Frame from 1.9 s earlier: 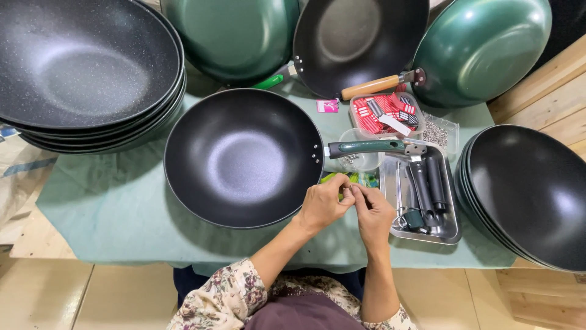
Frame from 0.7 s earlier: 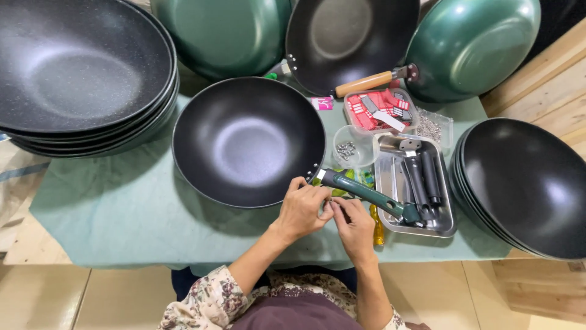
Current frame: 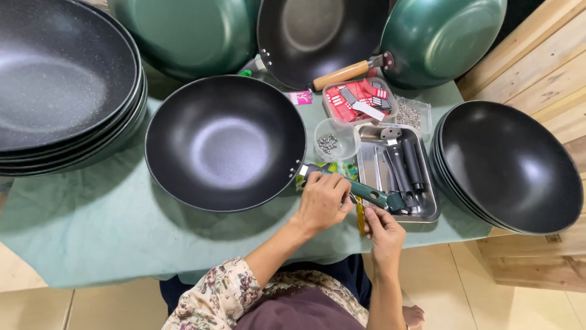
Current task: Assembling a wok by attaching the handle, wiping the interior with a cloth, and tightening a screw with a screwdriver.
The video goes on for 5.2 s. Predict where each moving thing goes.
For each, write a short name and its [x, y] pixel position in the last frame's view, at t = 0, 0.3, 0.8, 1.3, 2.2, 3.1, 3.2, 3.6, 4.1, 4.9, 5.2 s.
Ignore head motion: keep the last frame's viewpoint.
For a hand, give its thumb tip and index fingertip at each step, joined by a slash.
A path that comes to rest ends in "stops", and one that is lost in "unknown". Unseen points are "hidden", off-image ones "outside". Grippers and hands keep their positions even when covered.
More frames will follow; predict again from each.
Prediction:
black striped tag with metal ring: [352, 198] [352, 200] [351, 200] [355, 208] [360, 208] hidden hidden hidden hidden hidden hidden
left hand: [346, 196]/[345, 191] [346, 193]/[345, 192] [348, 195]/[346, 192] [356, 201]/[354, 198] [359, 204]/[357, 200] [359, 210]/[357, 207] [360, 211]/[358, 208] [359, 215]/[359, 211] [357, 219]/[359, 216] [361, 221]/[361, 220] [362, 220]/[362, 218]
right hand: [370, 213]/[366, 210] [364, 208]/[360, 208] [374, 200]/[372, 204] [368, 203]/[375, 202] [371, 205]/[376, 203] [374, 205]/[378, 211] [372, 207]/[378, 214] [374, 210]/[379, 214] [371, 208]/[373, 212] [373, 213]/[379, 217] [364, 212]/[373, 196]

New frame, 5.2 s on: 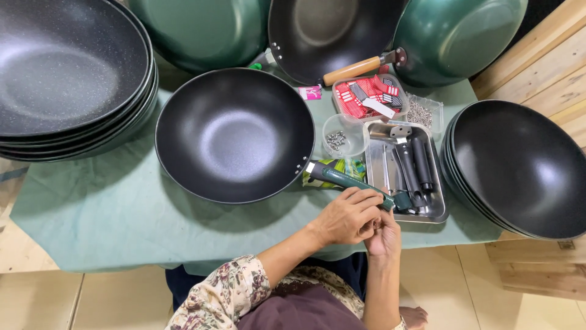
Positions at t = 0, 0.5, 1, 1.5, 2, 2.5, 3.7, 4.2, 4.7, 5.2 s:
black striped tag with metal ring: hidden hidden hidden [369, 214] [370, 214] [371, 214] [345, 227] hidden hidden hidden
left hand: [374, 219]/[373, 216] [374, 217]/[376, 214] [373, 213]/[373, 210] [368, 211]/[369, 207] [370, 211]/[368, 206] [369, 209]/[369, 205] [382, 204]/[381, 203] [380, 206]/[382, 205] [373, 205]/[375, 204] [373, 210]/[375, 206]
right hand: [375, 211]/[385, 196] [374, 211]/[386, 195] [377, 208]/[394, 193] [377, 209]/[396, 193] [378, 209]/[384, 201] [379, 210]/[385, 201] [382, 211]/[381, 207] [384, 210]/[385, 208] [390, 208]/[390, 202] [385, 210]/[382, 200]

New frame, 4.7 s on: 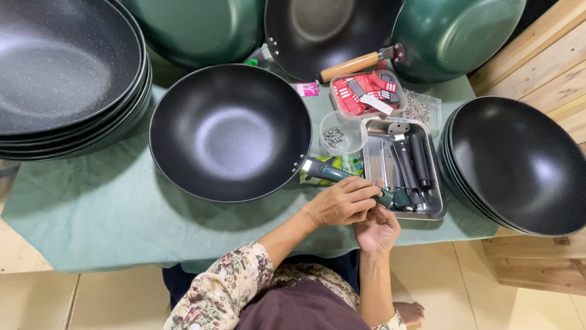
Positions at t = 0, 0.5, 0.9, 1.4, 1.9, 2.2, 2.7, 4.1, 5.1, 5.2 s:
left hand: [369, 204]/[371, 202] [370, 209]/[372, 205] [369, 212]/[371, 210] [369, 210]/[370, 208] [369, 211]/[373, 208] [369, 210]/[371, 208] [371, 208]/[372, 205] [373, 202]/[375, 199] [379, 198]/[379, 196] [379, 198]/[379, 195]
right hand: [386, 206]/[386, 200] [380, 207]/[378, 197] [380, 206]/[378, 197] [380, 205]/[379, 194] [382, 204]/[380, 194] [380, 206]/[384, 192] [387, 213]/[405, 195] [377, 188]/[381, 187] [384, 197]/[383, 196] [384, 197]/[383, 196]

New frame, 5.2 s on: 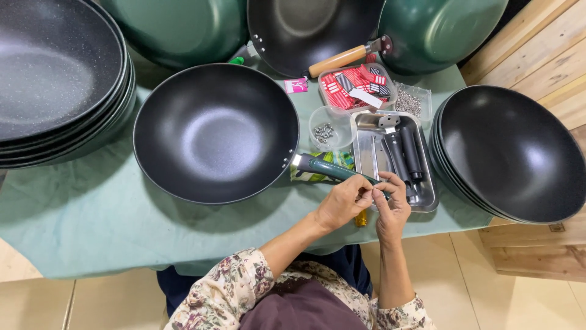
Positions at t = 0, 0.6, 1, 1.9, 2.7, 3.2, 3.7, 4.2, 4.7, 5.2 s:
left hand: [369, 192]/[368, 190] [366, 187]/[368, 172] [365, 186]/[367, 172] [364, 189]/[367, 167] [366, 186]/[369, 172] [368, 187]/[369, 183] stops

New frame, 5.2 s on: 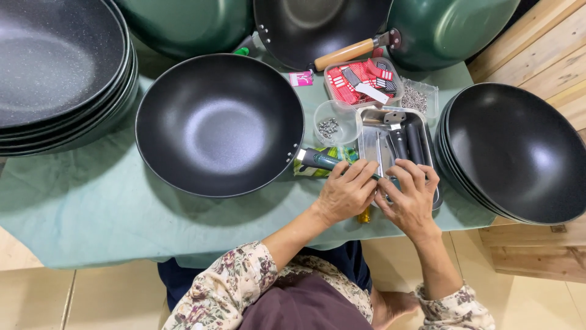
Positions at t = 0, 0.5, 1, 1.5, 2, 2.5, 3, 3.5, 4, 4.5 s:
green patterned cloth: [322, 159] [322, 159] [322, 159] [322, 159] [322, 159] [336, 165] [319, 198] [359, 172] [322, 165] [325, 163]
left hand: [379, 182]/[372, 180] [379, 184]/[372, 183] [377, 180]/[374, 178] [375, 180]/[371, 178] [357, 170]/[354, 168] [318, 163]/[316, 163] [315, 165]/[316, 165] [311, 164]/[314, 165] [297, 153]/[310, 157] [299, 154]/[314, 157]
right hand: [379, 179]/[380, 179] [375, 181]/[381, 180] [376, 179]/[381, 180] [373, 181]/[380, 180] [386, 186]/[386, 183] [312, 183]/[323, 164] [322, 203]/[310, 197] [348, 193]/[338, 174] [325, 175]/[313, 158] [327, 167]/[317, 144]

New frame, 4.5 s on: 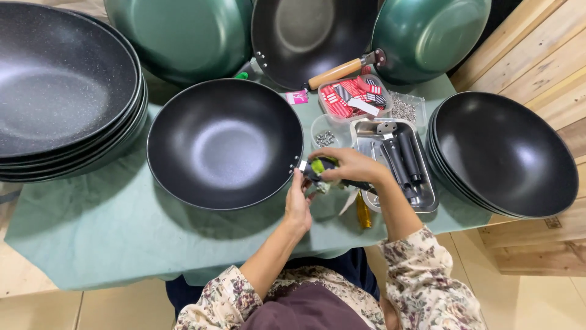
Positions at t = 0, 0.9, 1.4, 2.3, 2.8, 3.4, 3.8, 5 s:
black wok with dark green handle and exterior: [225, 144] [223, 146] [228, 143] [224, 142] [224, 141] [230, 142] [238, 148] [209, 125]
green patterned cloth: [320, 174] [330, 176] [320, 174] [308, 172] [334, 177] [316, 198] [311, 193] [224, 82]
black striped tag with metal ring: [349, 206] [349, 206] [349, 206] [349, 206] [349, 206] [349, 206] hidden outside
left hand: [296, 168]/[310, 170] [288, 169]/[306, 172] [294, 166]/[311, 170] [290, 167]/[306, 169] [308, 174]/[308, 170] [265, 202]/[262, 195] [266, 186]/[264, 185] [128, 168]/[159, 182]
right hand: [324, 178]/[312, 157] [337, 188]/[319, 168] [322, 181]/[318, 158] [315, 187]/[299, 161] [337, 191]/[325, 162] [315, 211]/[315, 182] [312, 204]/[326, 177] [226, 98]/[203, 63]

